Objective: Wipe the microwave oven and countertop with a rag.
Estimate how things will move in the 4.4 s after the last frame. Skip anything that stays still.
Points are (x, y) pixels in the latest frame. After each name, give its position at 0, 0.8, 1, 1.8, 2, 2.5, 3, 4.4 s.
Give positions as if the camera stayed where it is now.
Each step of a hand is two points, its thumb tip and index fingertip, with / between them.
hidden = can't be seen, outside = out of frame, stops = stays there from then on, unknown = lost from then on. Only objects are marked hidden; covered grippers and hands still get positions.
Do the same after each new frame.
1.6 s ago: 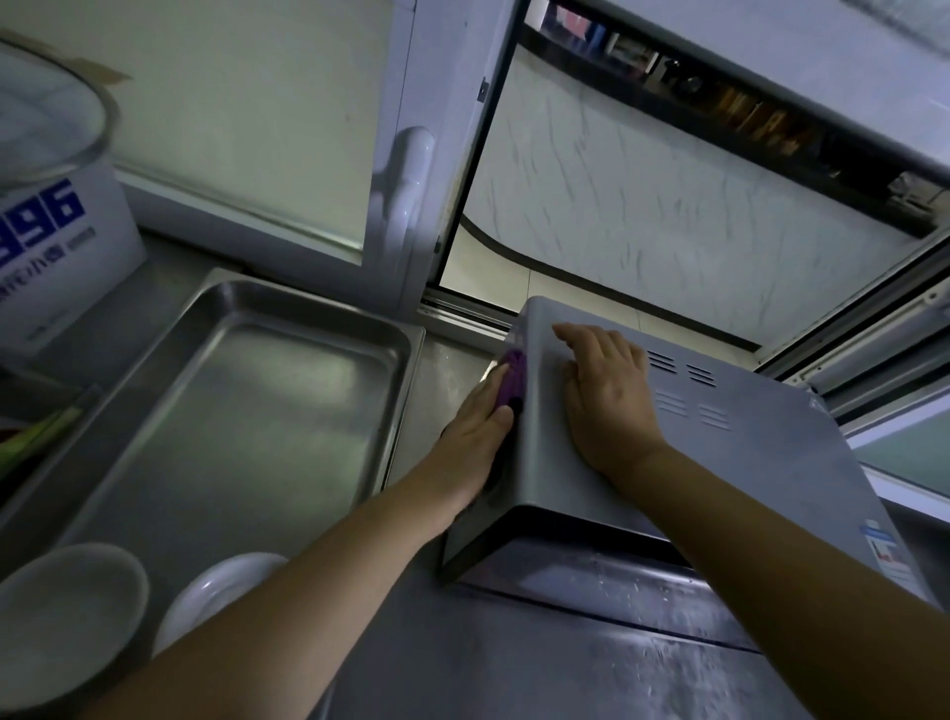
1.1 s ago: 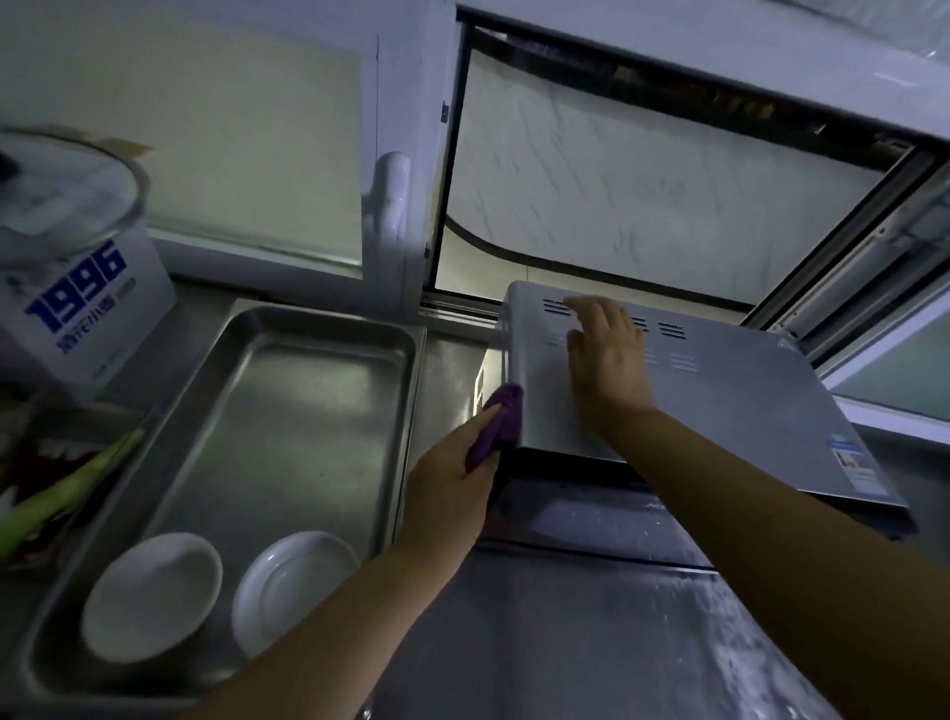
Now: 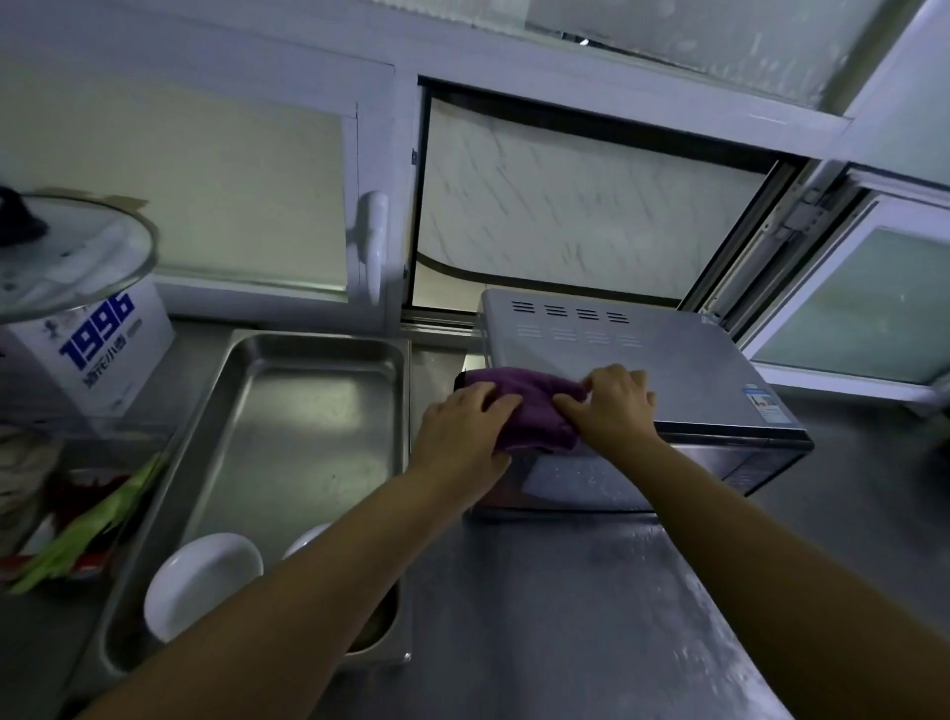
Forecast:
purple rag with black trim: (525, 408) (606, 386) (581, 402) (668, 397) (728, 406) (785, 415) (739, 403) (725, 355)
left hand: (509, 444)/(514, 387) (479, 431)/(483, 394) (458, 434)/(459, 391) (585, 393)/(580, 368) (620, 395)/(613, 369) (547, 367)/(538, 348) (496, 379)/(489, 358) (526, 332)/(512, 324)
right hand: (555, 392)/(579, 397) (526, 392)/(543, 381) (501, 387)/(506, 379) (620, 428)/(608, 389) (679, 430)/(667, 390) (741, 418)/(736, 383) (663, 392)/(654, 368) (701, 356)/(700, 332)

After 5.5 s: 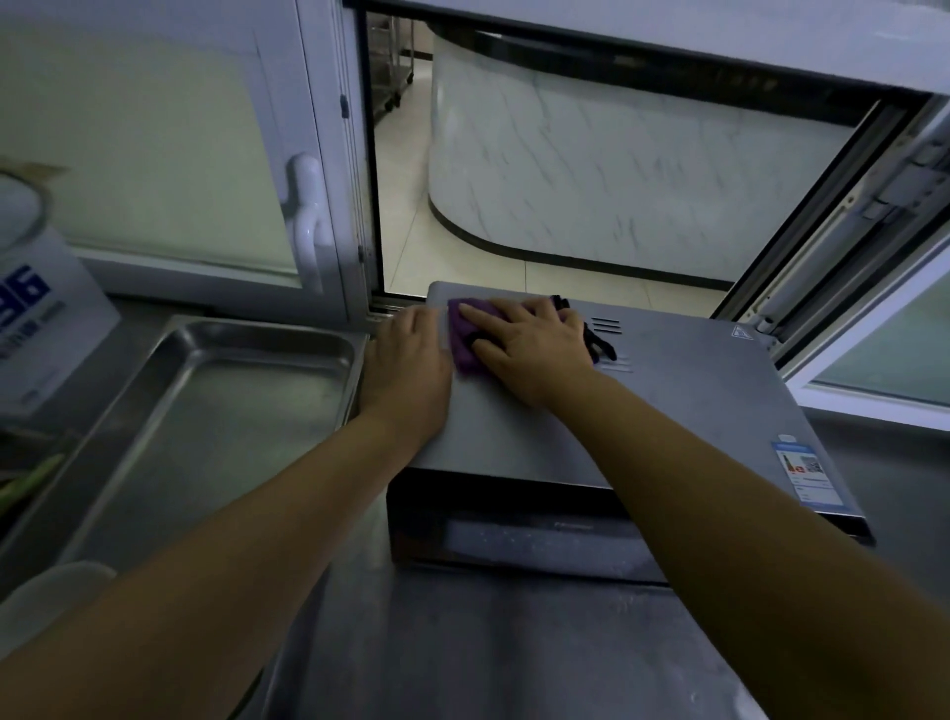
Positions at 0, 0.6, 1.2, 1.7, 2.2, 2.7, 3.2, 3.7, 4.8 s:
purple rag with black trim: (505, 333) (718, 349) (630, 331) (481, 290) (596, 309) (721, 328) (774, 411) (789, 443) (804, 460)
left hand: (439, 343)/(431, 311) (492, 360)/(484, 345) (461, 344)/(462, 341) (451, 345)/(447, 351) (502, 372)/(506, 352) (631, 416)/(628, 394) (633, 427)/(628, 407) (635, 426)/(629, 400) (628, 433)/(620, 410)
right hand: (475, 337)/(463, 302) (690, 350)/(685, 315) (582, 324)/(582, 290) (441, 306)/(428, 271) (564, 312)/(556, 280) (708, 333)/(705, 302) (765, 421)/(755, 379) (781, 449)/(765, 403) (797, 467)/(787, 420)

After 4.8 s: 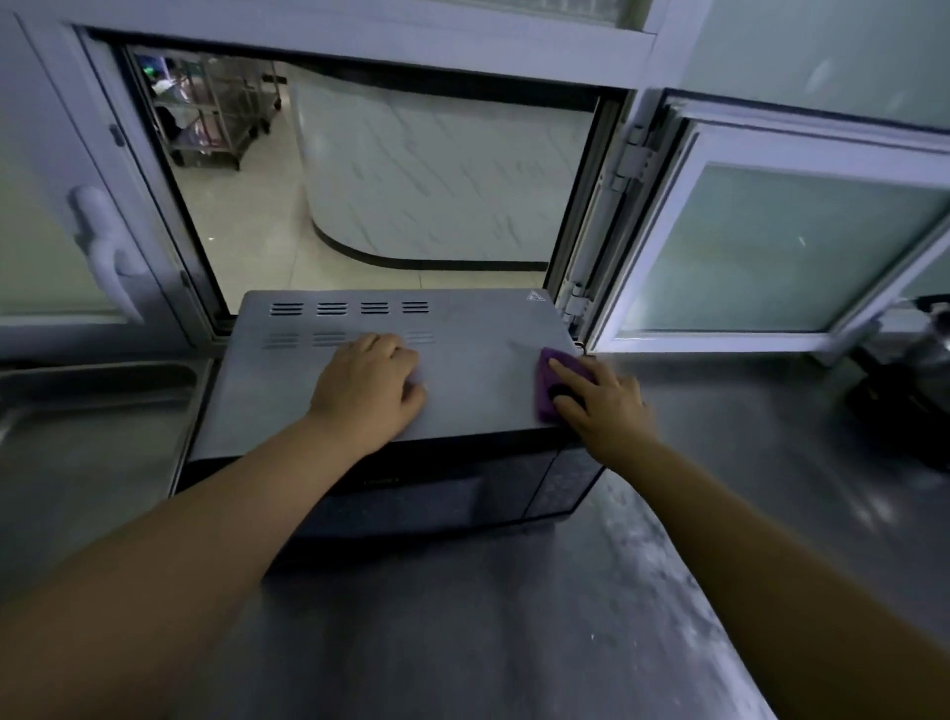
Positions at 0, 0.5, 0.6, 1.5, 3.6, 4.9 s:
purple rag with black trim: (564, 384) (600, 400) (607, 393) (573, 355) (570, 423) (615, 403)
left hand: (412, 389)/(408, 372) (563, 360)/(556, 341) (561, 352)/(552, 337) (584, 365)/(559, 343) (579, 366)/(558, 342) (571, 347)/(562, 344)
right hand: (557, 391)/(551, 356) (612, 403)/(606, 366) (618, 392)/(609, 359) (583, 337)/(568, 320) (571, 400)/(546, 405) (611, 407)/(618, 366)

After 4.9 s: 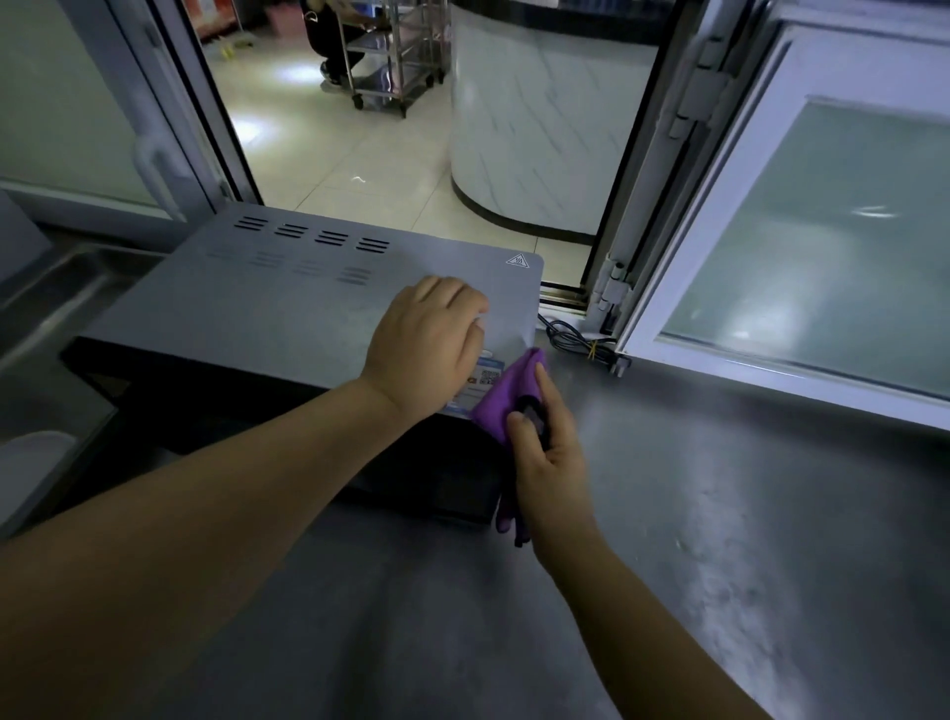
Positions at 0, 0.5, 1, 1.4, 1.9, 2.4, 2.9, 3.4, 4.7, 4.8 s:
purple rag with black trim: (514, 407) (428, 311) outside outside (58, 363) (60, 348) (119, 286) (174, 242) (167, 277) (180, 300)
left hand: (470, 319)/(474, 315) (434, 322)/(443, 325) outside outside (56, 363)/(65, 343) (53, 361)/(72, 322) (108, 264)/(134, 239) (163, 214)/(185, 198) (147, 263)/(187, 244) (164, 290)/(201, 271)
right hand: (509, 410)/(531, 360) (405, 346)/(466, 266) (92, 251)/(128, 213) (126, 244)/(146, 227) (170, 210)/(191, 211) (183, 207)/(198, 214) (166, 182)/(190, 202) (143, 160)/(179, 183) (169, 174)/(186, 185) (166, 175)/(187, 186)

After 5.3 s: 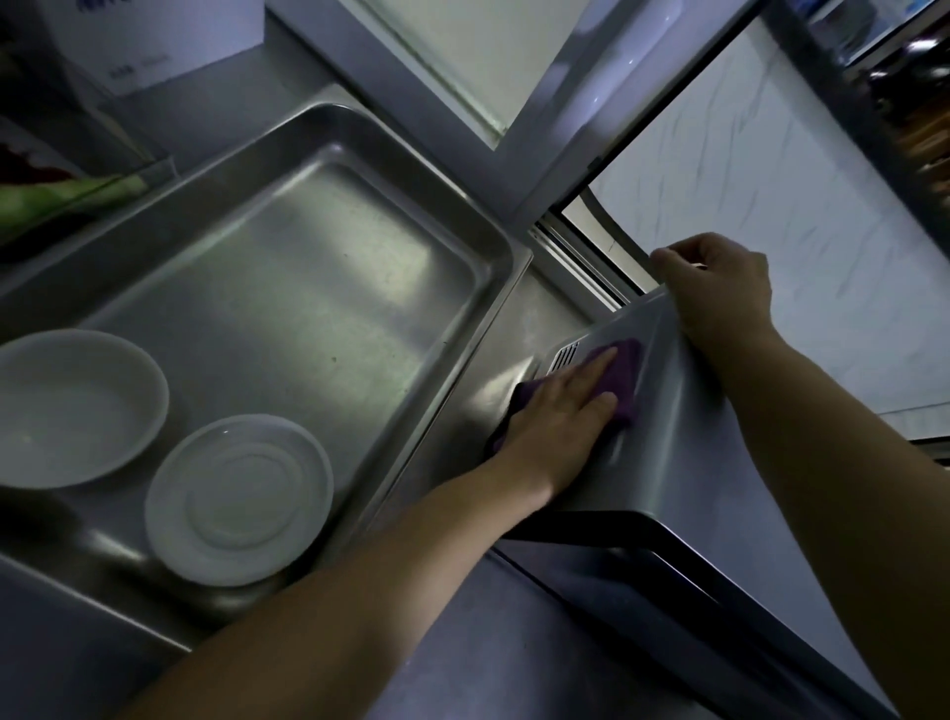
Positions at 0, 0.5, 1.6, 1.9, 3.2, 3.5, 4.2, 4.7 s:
purple rag with black trim: (582, 392) (570, 417) (529, 460) (517, 475) (593, 457) (605, 354) (585, 396) (572, 391)
left hand: (612, 394)/(609, 346) (590, 435)/(595, 369) (541, 490)/(546, 419) (536, 492)/(544, 428) (626, 478)/(629, 400) (649, 347)/(638, 300) (609, 414)/(608, 354) (586, 399)/(576, 345)
right hand: (657, 252)/(653, 258) (659, 259)/(651, 268) (659, 260)/(653, 273) (662, 259)/(655, 277) (656, 257)/(646, 270) (754, 220)/(714, 214) (751, 215)/(707, 218) (659, 260)/(646, 275)

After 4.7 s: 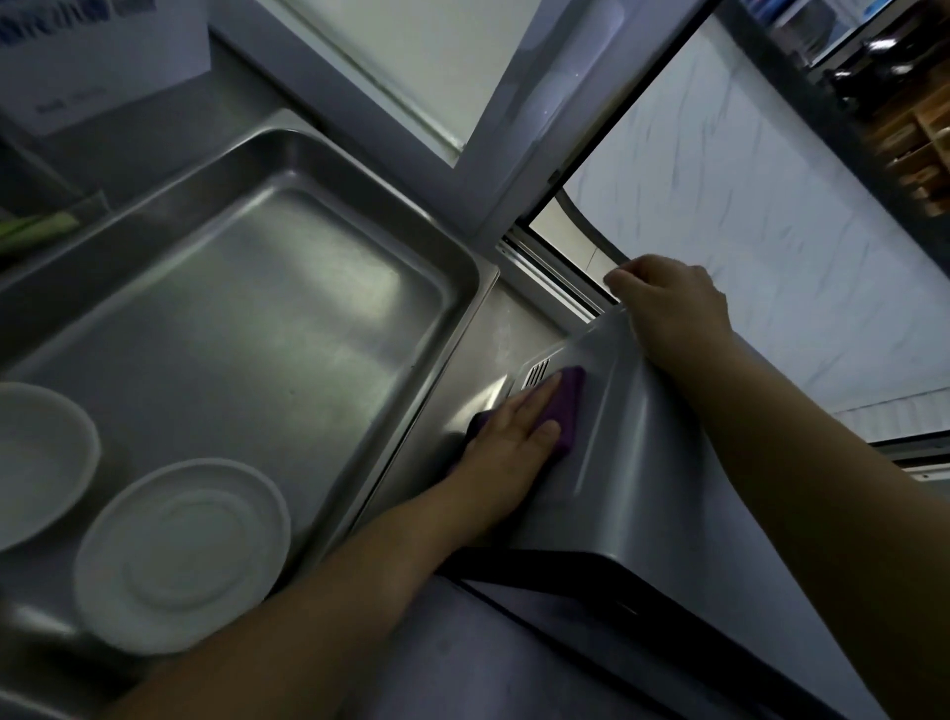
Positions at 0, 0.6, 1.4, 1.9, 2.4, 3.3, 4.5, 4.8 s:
purple rag with black trim: (537, 414) (534, 379) (523, 402) (556, 358) (554, 518) (582, 672) outside outside
left hand: (550, 423)/(540, 365) (546, 378)/(546, 343) (531, 403)/(534, 365) (577, 350)/(580, 321) (584, 538)/(590, 445) outside outside outside
right hand: (619, 273)/(609, 288) (618, 276)/(602, 294) (635, 260)/(619, 284) (677, 235)/(642, 264) (770, 257)/(743, 237) outside outside outside

